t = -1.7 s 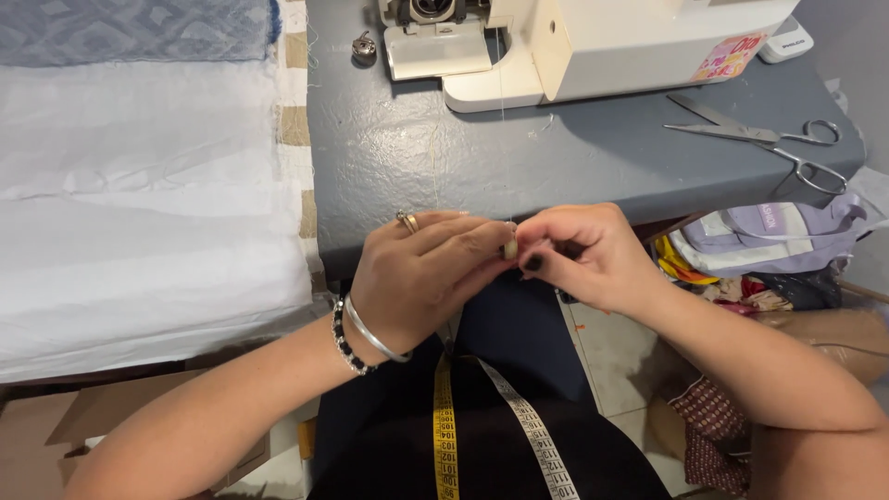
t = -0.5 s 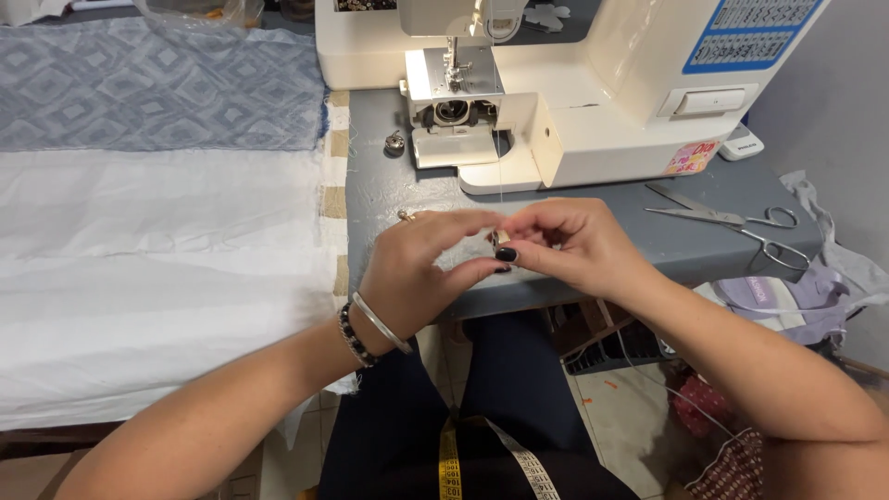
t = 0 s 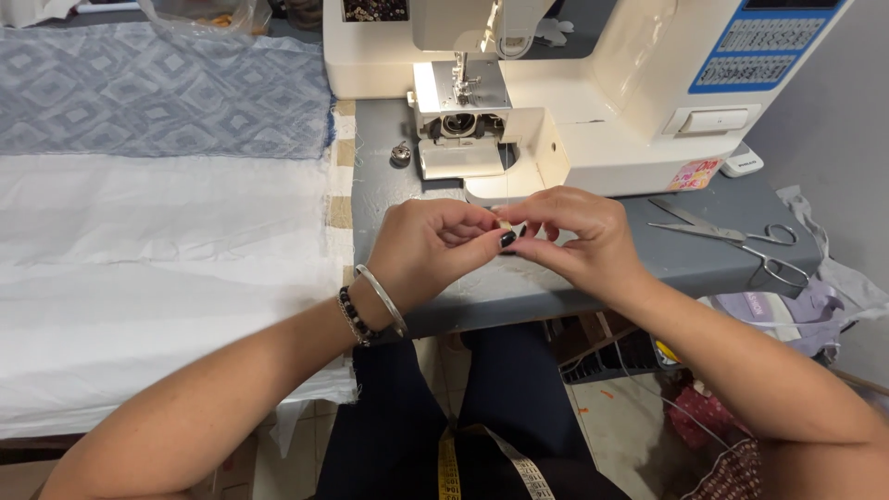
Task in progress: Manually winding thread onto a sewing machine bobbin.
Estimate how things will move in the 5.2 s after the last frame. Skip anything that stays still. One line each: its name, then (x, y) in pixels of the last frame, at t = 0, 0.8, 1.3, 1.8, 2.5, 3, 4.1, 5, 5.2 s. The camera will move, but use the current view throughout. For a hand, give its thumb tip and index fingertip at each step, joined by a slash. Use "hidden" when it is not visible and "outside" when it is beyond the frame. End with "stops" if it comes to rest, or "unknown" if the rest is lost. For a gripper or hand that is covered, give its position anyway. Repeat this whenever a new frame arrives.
metal bobbin with cream thread: (506, 228) (498, 194) (513, 325) (504, 406) (503, 391) (496, 384) (494, 353) (509, 329) (507, 319)
left hand: (505, 239)/(501, 222) (502, 205)/(496, 208) (516, 343)/(509, 326) (506, 421)/(503, 394) (500, 395)/(500, 372) (496, 394)/(492, 380) (494, 364)/(492, 346) (507, 348)/(492, 307) (511, 337)/(493, 307)
right hand: (505, 244)/(502, 213) (502, 213)/(504, 185) (514, 334)/(510, 316) (507, 413)/(504, 399) (500, 404)/(503, 389) (495, 390)/(491, 371) (493, 362)/(492, 341) (512, 340)/(506, 321) (506, 327)/(501, 302)

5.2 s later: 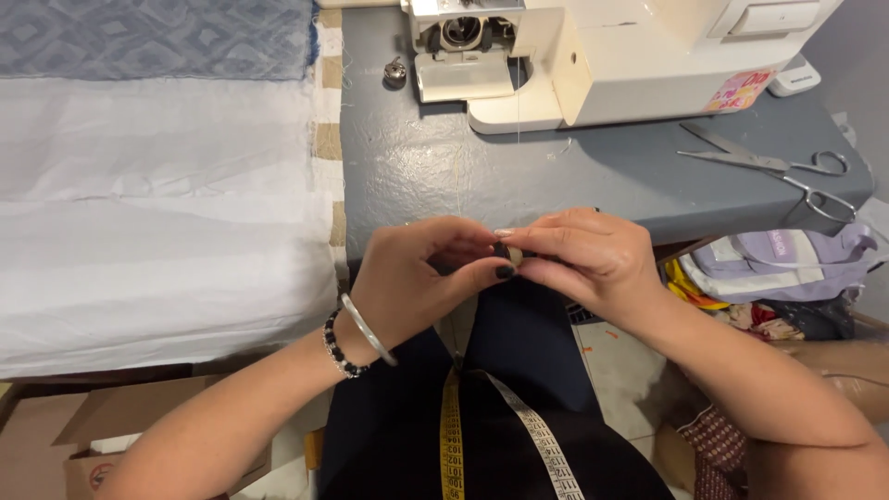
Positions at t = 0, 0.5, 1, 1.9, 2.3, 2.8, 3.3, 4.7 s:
metal bobbin with cream thread: (511, 254) (520, 234) (521, 197) (515, 149) (512, 126) (496, 99) (507, 69) (509, 239)
left hand: (515, 274)/(496, 241) (515, 246)/(522, 217) (515, 209)/(503, 184) (517, 160)/(497, 130) (513, 145)/(507, 118) (507, 126)/(491, 70) (505, 90)/(501, 56) (484, 251)/(478, 235)
right hand: (510, 263)/(505, 236) (540, 228)/(530, 228) (523, 215)/(520, 186) (518, 169)/(519, 136) (520, 146)/(518, 108) (504, 111)/(501, 92) (499, 107)/(506, 49) (509, 250)/(506, 218)

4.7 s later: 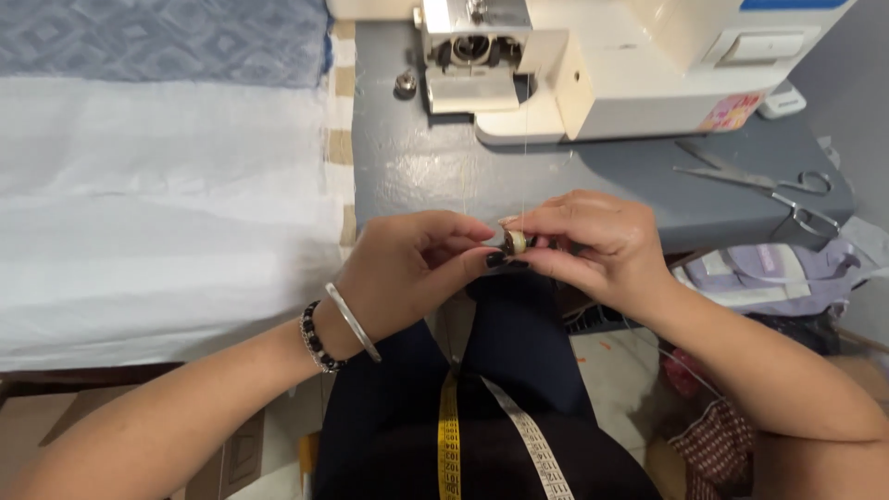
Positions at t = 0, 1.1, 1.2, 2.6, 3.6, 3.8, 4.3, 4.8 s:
metal bobbin with cream thread: (515, 242) (516, 272) (521, 262) (524, 209) (528, 156) (529, 152) (517, 131) (523, 86)
left hand: (492, 253)/(486, 237) (511, 280)/(519, 257) (514, 278)/(516, 247) (523, 216)/(516, 198) (526, 159)/(515, 153) (528, 163)/(518, 145) (516, 142)/(531, 108) (521, 91)/(513, 92)
right hand: (515, 253)/(513, 222) (524, 276)/(521, 265) (526, 271)/(523, 253) (524, 218)/(523, 191) (530, 171)/(529, 137) (531, 165)/(528, 130) (522, 130)/(513, 133) (526, 110)/(522, 70)

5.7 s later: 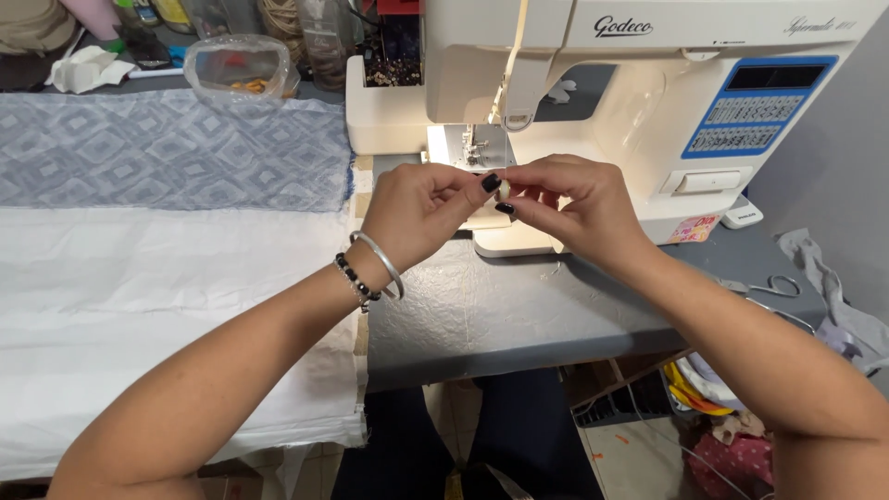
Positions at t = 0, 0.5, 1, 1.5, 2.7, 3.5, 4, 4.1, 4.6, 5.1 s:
metal bobbin with cream thread: (501, 190) (505, 209) (515, 363) (511, 455) (503, 420) (505, 415) (512, 401) (516, 402) (529, 400) (525, 377)
left hand: (490, 184)/(485, 187) (512, 220)/(502, 204) (518, 379)/(514, 357) (508, 463)/(505, 439) (504, 432)/(498, 411) (501, 416)/(505, 407) (507, 407)/(504, 386) (512, 407)/(510, 385) (525, 401)/(528, 385) (520, 387)/(511, 359)
right hand: (501, 205)/(498, 175) (509, 219)/(502, 196) (520, 370)/(513, 359) (512, 455)/(508, 443) (503, 426)/(501, 411) (506, 422)/(507, 411) (512, 409)/(511, 392) (516, 407)/(517, 392) (558, 415)/(535, 385) (526, 386)/(526, 364)

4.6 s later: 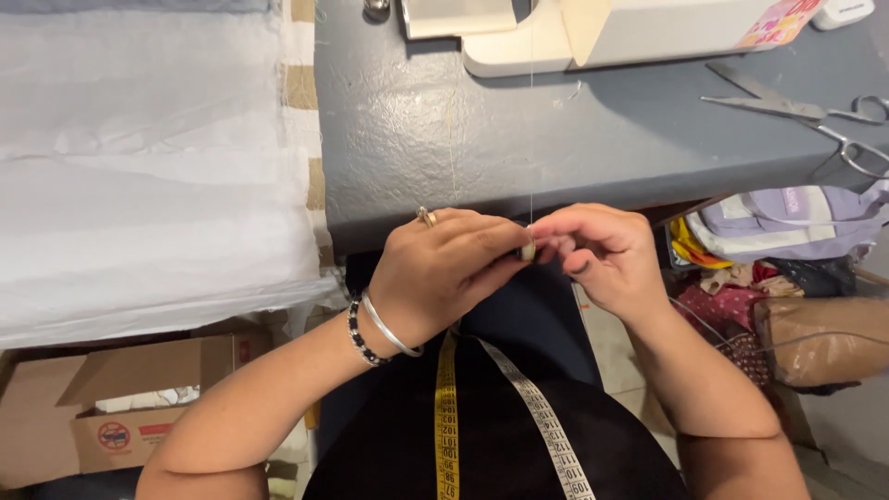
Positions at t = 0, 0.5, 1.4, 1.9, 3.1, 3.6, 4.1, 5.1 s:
metal bobbin with cream thread: (526, 251) (524, 223) (528, 189) (520, 161) (525, 77) (526, 44) (525, 14) (521, 275)
left hand: (521, 252)/(527, 233) (516, 234)/(506, 200) (528, 206)/(526, 173) (521, 176)/(513, 157) (523, 98)/(524, 58) (526, 70)/(514, 1) (530, 32)/(520, 6) (499, 310)/(488, 260)
right hand: (562, 267)/(535, 234) (524, 234)/(525, 207) (532, 196)/(528, 182) (528, 172)/(520, 138) (537, 101)/(539, 61) (531, 59)/(535, 22) (531, 45)/outside (516, 284)/(519, 259)

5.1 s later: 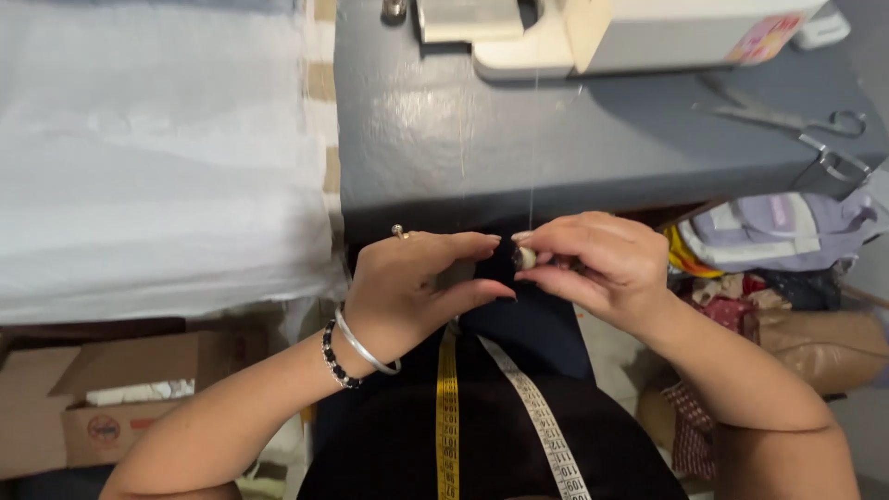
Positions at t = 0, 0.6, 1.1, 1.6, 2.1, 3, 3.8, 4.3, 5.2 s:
metal bobbin with cream thread: (524, 258) (525, 255) (533, 228) (530, 193) (521, 174) (517, 115) (520, 51) (526, 16) (509, 190)
left hand: (503, 290)/(494, 243) (524, 270)/(519, 242) (524, 233)/(534, 205) (531, 209)/(522, 181) (515, 183)/(520, 154) (510, 126)/(518, 84) (521, 72)/(522, 22) (517, 28)/outside (515, 207)/(508, 188)
right hand: (519, 268)/(523, 243) (525, 258)/(528, 241) (542, 232)/(536, 226) (531, 201)/(533, 180) (532, 163)/(523, 169) (531, 106)/(518, 119) (549, 54)/(539, 39) (527, 34)/outside (514, 197)/(503, 171)

